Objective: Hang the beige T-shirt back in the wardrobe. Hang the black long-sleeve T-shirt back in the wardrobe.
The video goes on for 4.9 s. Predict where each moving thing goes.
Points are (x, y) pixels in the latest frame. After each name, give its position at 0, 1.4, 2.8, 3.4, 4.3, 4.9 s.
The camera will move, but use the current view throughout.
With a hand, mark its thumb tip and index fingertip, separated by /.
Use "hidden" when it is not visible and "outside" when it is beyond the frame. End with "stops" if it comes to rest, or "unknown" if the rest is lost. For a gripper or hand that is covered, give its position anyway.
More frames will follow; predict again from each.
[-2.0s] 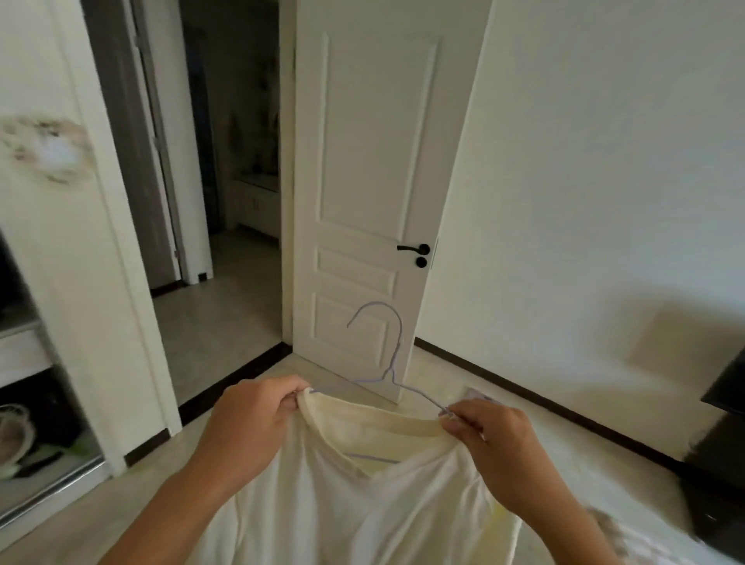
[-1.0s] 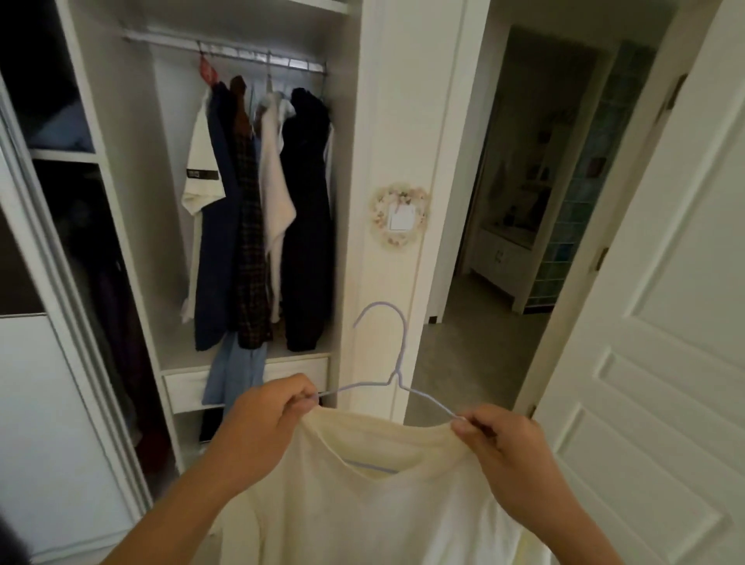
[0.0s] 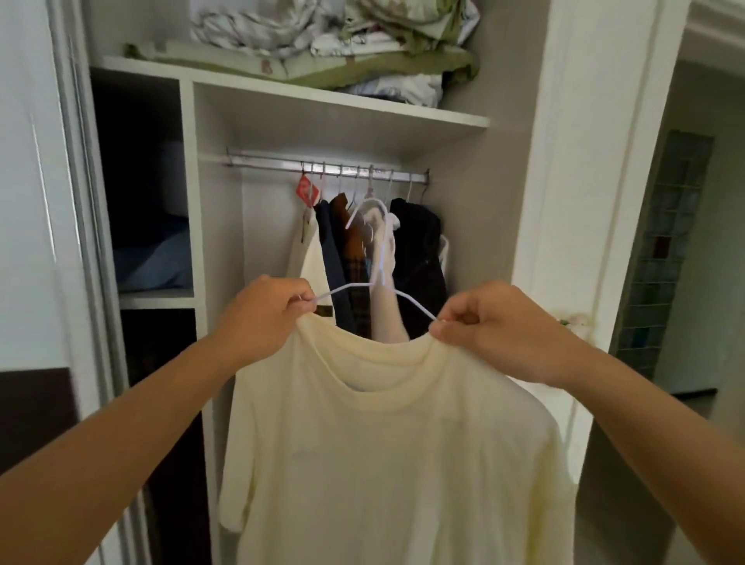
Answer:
beige T-shirt on a hanger: (396, 466) (262, 270) (280, 303) (280, 303) hidden hidden
left hand: (310, 300)/(313, 315) (261, 203)/(264, 205) (343, 274)/(342, 271) (438, 377)/(436, 364) unknown
right hand: (429, 323)/(441, 346) (294, 182)/(296, 189) (370, 279)/(377, 282) (494, 394)/(505, 397) unknown

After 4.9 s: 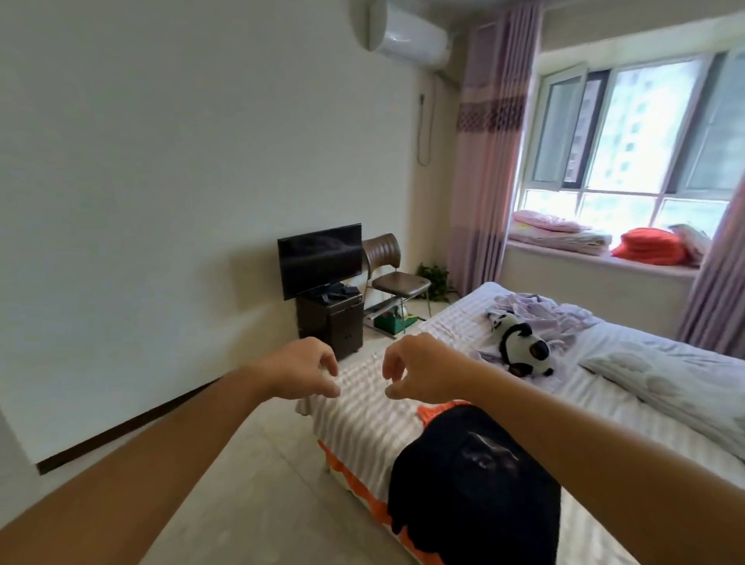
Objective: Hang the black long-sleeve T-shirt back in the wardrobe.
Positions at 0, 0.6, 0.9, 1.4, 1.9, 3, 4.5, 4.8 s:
black long-sleeve T-shirt on a hanger: (477, 489) (477, 489) (477, 489) (477, 489) (477, 489) (482, 500) (482, 424) (475, 411)
left hand: (345, 391)/(342, 376) (453, 349)/(452, 343) (474, 355)/(477, 350) (486, 344)/(489, 342) (483, 354)/(484, 353) (478, 406)/(477, 399) (451, 351)/(455, 349) (442, 337)/(448, 336)
right hand: (383, 390)/(384, 376) (491, 356)/(491, 350) (523, 355)/(524, 351) (531, 348)/(534, 348) (530, 366)/(529, 366) (535, 425)/(536, 426) (516, 363)/(511, 356) (511, 345)/(511, 347)

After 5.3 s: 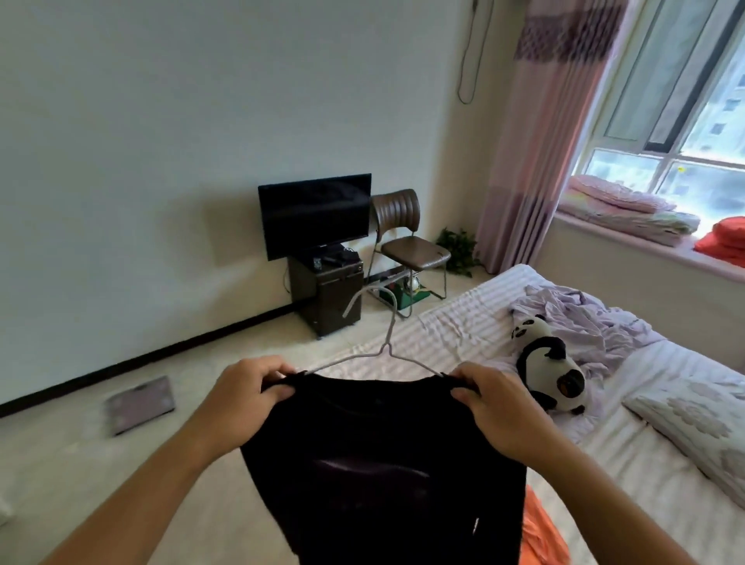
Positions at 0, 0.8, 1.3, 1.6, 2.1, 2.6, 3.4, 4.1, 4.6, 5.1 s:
right hand: (451, 389)/(446, 392) outside unknown

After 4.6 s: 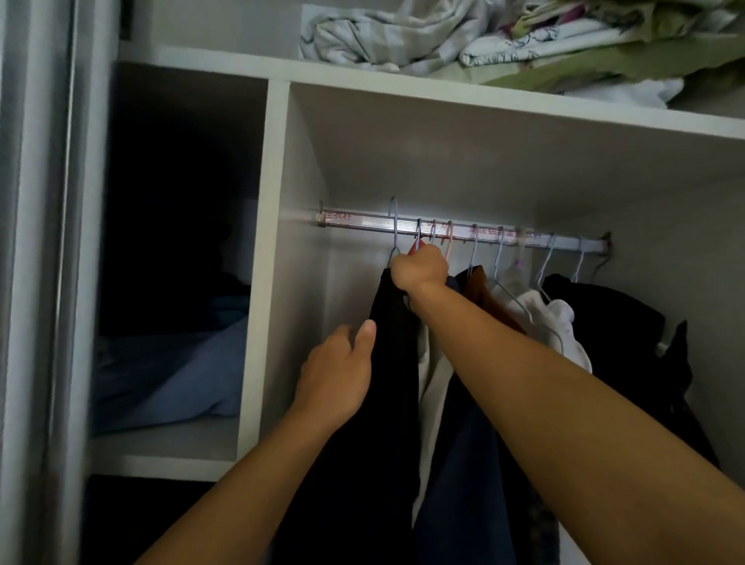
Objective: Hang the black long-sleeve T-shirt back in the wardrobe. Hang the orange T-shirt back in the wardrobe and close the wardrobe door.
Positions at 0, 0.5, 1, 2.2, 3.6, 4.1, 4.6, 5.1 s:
black long-sleeve T-shirt on a hanger: (367, 448) (362, 460) (370, 463) outside hidden hidden hidden hidden
left hand: (368, 315)/(367, 330) (359, 327)/(356, 334) (366, 335)/(346, 328) unknown
right hand: (403, 260)/(407, 261) (408, 279)/(420, 280) (403, 294)/(406, 299) unknown

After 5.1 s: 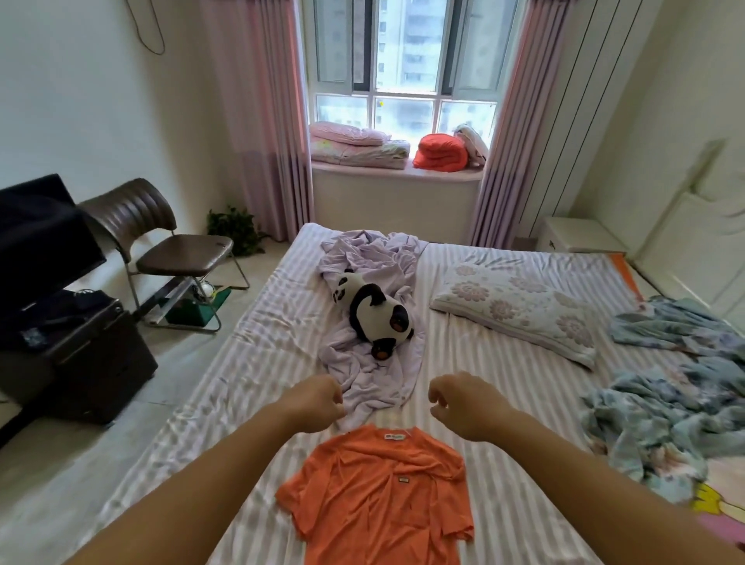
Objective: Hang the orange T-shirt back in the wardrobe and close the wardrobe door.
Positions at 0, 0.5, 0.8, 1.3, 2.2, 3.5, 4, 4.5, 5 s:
orange T-shirt on a hanger: (378, 507) (378, 507) (378, 507) (381, 529) (377, 483) outside hidden hidden hidden
left hand: (347, 406)/(333, 412) (358, 398)/(352, 403) (366, 401)/(359, 399) (350, 440)/(344, 433) (343, 404)/(348, 399) unknown
right hand: (431, 403)/(429, 392) (432, 397)/(428, 379) (426, 411)/(425, 404) (421, 438)/(417, 423) (415, 404)/(415, 401) outside unknown

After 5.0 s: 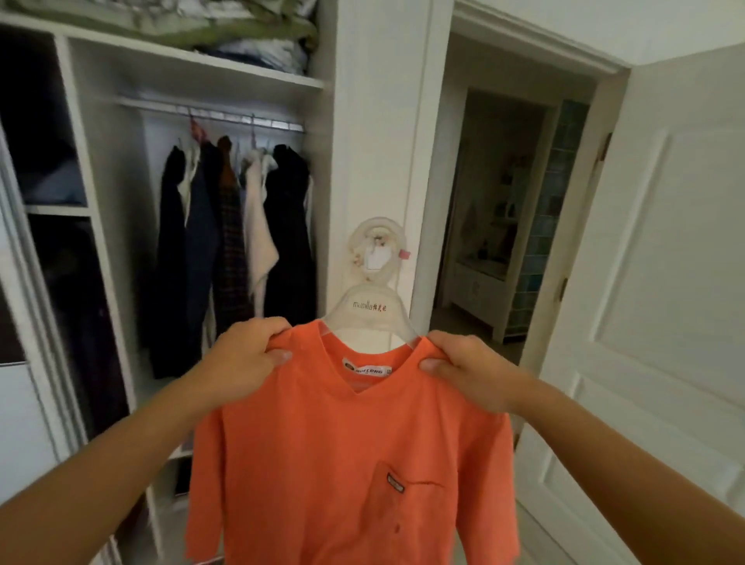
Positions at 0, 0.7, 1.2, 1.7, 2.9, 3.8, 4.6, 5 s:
orange T-shirt on a hanger: (355, 466) (103, 260) (103, 201) (81, 185) (106, 173) (25, 180) stops
left hand: (290, 353)/(297, 349) (139, 251)/(141, 243) (148, 223)/(145, 202) (126, 171)/(132, 183) (132, 167)/(119, 152) (80, 212)/(76, 215) outside/(2, 198) outside/(1, 203)
right hand: (419, 357)/(415, 361) (208, 246)/(228, 254) (172, 180)/(176, 176) (134, 158)/(142, 158) (147, 139)/(153, 144) (99, 184)/(107, 196) (17, 244)/(27, 231) (12, 244)/(14, 235)

